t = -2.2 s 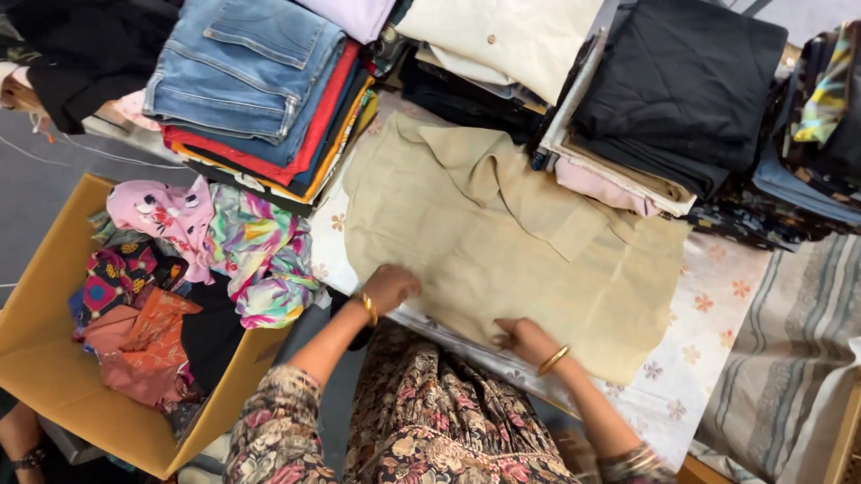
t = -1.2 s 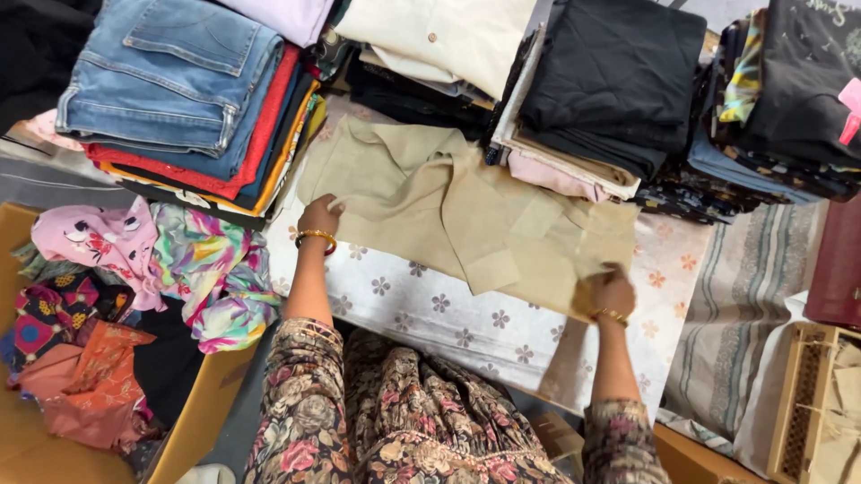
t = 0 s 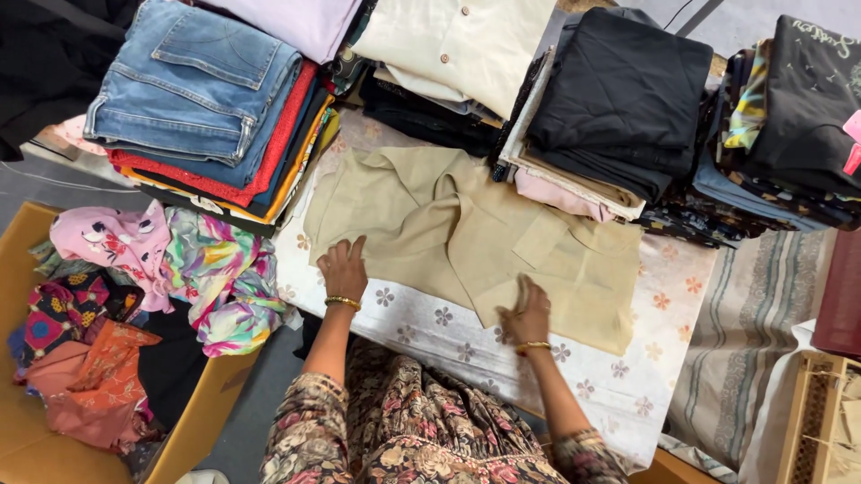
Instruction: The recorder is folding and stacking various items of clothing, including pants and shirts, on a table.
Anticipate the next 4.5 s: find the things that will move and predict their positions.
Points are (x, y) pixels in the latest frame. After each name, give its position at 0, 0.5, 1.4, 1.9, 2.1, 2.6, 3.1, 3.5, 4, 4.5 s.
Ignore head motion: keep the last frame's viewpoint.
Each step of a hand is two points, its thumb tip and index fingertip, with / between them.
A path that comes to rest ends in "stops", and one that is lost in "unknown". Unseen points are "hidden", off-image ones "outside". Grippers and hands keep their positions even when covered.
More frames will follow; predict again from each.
left hand: (361, 261)/(360, 237) (359, 251)/(351, 224) (353, 252)/(349, 229) (350, 254)/(349, 229) (349, 252)/(347, 231) (347, 242)/(339, 214) (336, 243)/(332, 226) (342, 246)/(297, 232) (328, 260)/(298, 233) (377, 250)/(367, 221)
right hand: (505, 309)/(526, 276) (630, 263)/(644, 255) (598, 275)/(607, 264) (593, 294)/(613, 292) (587, 303)/(621, 290) (598, 313)/(623, 308) (600, 337)/(618, 337) (609, 338)/(624, 347) (607, 354)/(616, 351) (591, 314)/(611, 312)

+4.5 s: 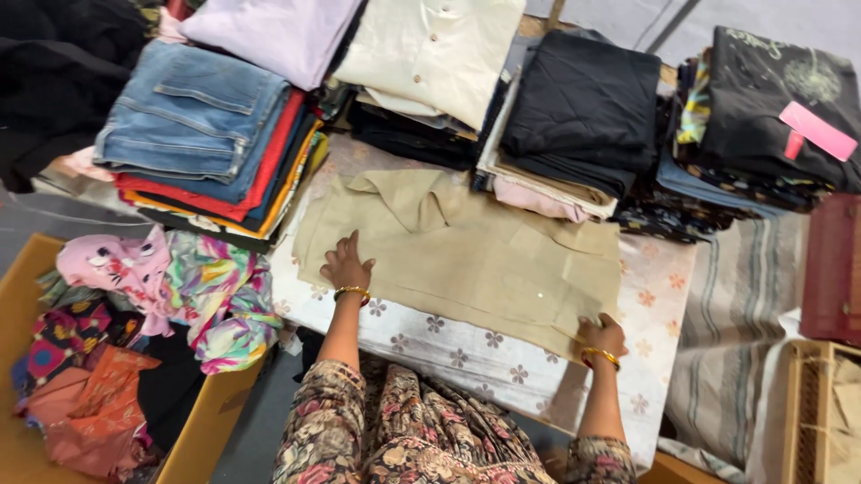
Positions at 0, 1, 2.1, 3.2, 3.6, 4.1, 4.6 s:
khaki button-up shirt: (460, 259) (458, 255) (451, 265) (454, 274) (448, 269) (447, 272) (465, 286)
left hand: (370, 263)/(359, 237) (418, 212)/(415, 201) (383, 258)/(383, 238) (364, 246)/(364, 243) (366, 226)/(346, 198) (347, 231)/(337, 200) (364, 234)/(365, 225)
right hand: (581, 317)/(601, 314) (563, 264)/(566, 244) (495, 303)/(493, 286) (527, 299)/(529, 292) (576, 281)/(603, 277) (581, 308)/(601, 292) (558, 293)/(578, 277)

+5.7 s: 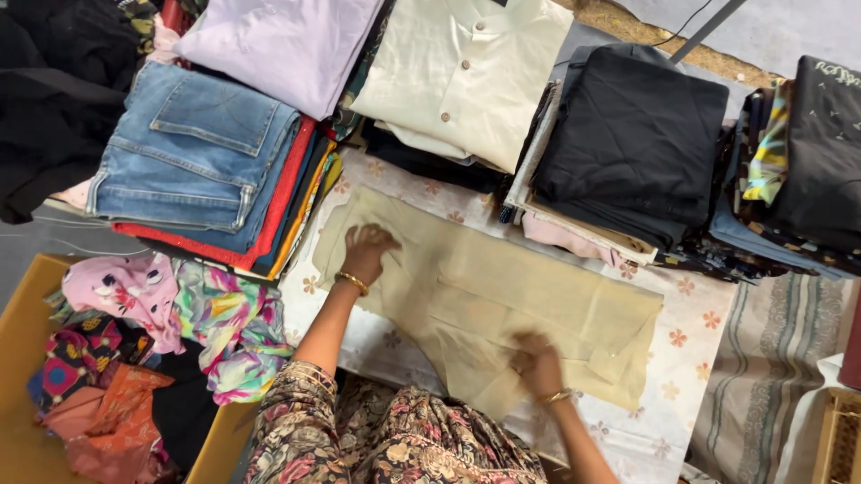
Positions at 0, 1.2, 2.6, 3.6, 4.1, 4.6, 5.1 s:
khaki button-up shirt: (484, 302) (490, 306) (473, 286) (491, 306) (485, 299) stops
left hand: (374, 252)/(395, 245) (382, 271)/(382, 266) (425, 305)/(455, 287) (454, 300)/(466, 286) (414, 262)/(403, 236) (417, 246)/(402, 217) (414, 245)/(398, 214)
right hand: (517, 351)/(517, 336) (493, 390)/(484, 373) (607, 320)/(616, 324) (546, 331)/(562, 311) (564, 327)/(585, 304) (566, 316)/(586, 296) (565, 313)/(586, 294)

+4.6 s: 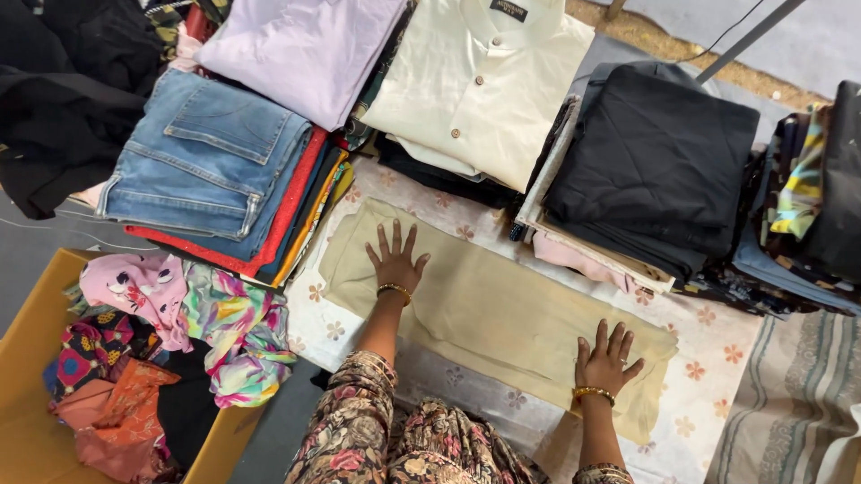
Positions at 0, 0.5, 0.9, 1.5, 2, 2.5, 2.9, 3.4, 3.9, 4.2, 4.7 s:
khaki button-up shirt: (495, 317) (495, 317) (501, 308) (490, 319) (450, 298) (448, 287) (449, 289) (449, 288) (416, 283) (433, 281) (474, 315)
left hand: (428, 255)/(415, 225) (426, 253)/(411, 221) (411, 257)/(371, 227) (573, 332)/(613, 329) (534, 316)/(533, 298) (486, 312)/(489, 280) (519, 341)/(535, 326) (520, 324)/(523, 296) (428, 270)/(427, 264) (491, 304)/(487, 282) (530, 338)/(526, 306)
right hand: (580, 338)/(604, 319) (580, 335)/(603, 315) (603, 370)/(672, 369) (608, 363)/(656, 370) (544, 355)/(557, 333) (543, 346)/(553, 314) (524, 332)/(530, 316) (544, 335)/(564, 317) (487, 337)/(501, 310) (507, 337)/(524, 317) (558, 356)/(573, 331)

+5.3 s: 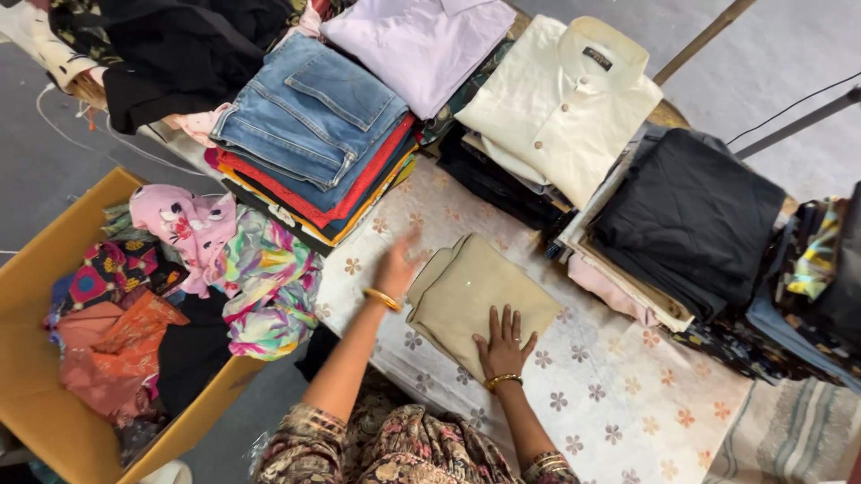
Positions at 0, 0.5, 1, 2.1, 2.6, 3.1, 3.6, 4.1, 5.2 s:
khaki button-up shirt: (482, 304) (483, 314) (485, 310) (489, 316) (477, 278) (462, 291) stops
left hand: (417, 257)/(411, 233) (412, 272)/(419, 255) (435, 312)/(423, 308) (427, 312)/(417, 302) (429, 292)/(430, 276) (401, 340)/(416, 328) (417, 285)/(410, 277) (420, 289)/(412, 276) (414, 309)/(408, 305)
right hand: (473, 333)/(493, 305) (483, 314)/(494, 298) (472, 250)/(482, 240) (480, 256)/(475, 229) (526, 254)/(525, 230) (505, 358)/(501, 339) (507, 301)/(521, 288) (507, 289)/(514, 278) (508, 300)/(519, 289)

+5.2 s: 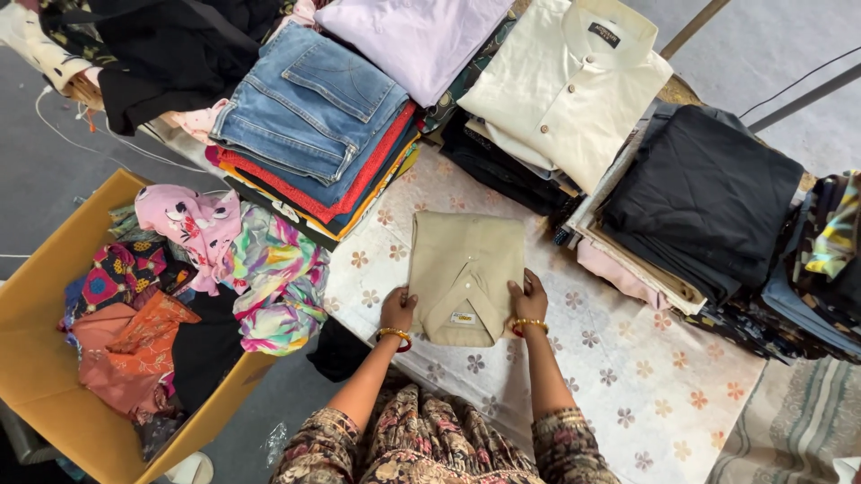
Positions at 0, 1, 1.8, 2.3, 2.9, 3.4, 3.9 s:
khaki button-up shirt: (465, 276) (464, 273) (468, 281) (468, 281) (468, 281) (468, 282) (471, 318)
left hand: (416, 295)/(410, 291) (421, 289)/(414, 275) (462, 244)/(459, 216) (456, 245)/(445, 215) (427, 316)/(428, 289) (434, 289)/(422, 278) (438, 311)/(447, 292)
right hand: (511, 282)/(522, 269) (508, 289)/(520, 277) (476, 247)/(488, 221) (478, 247)/(495, 222) (500, 317)/(508, 297) (505, 308)/(508, 297) (513, 337)/(506, 315)

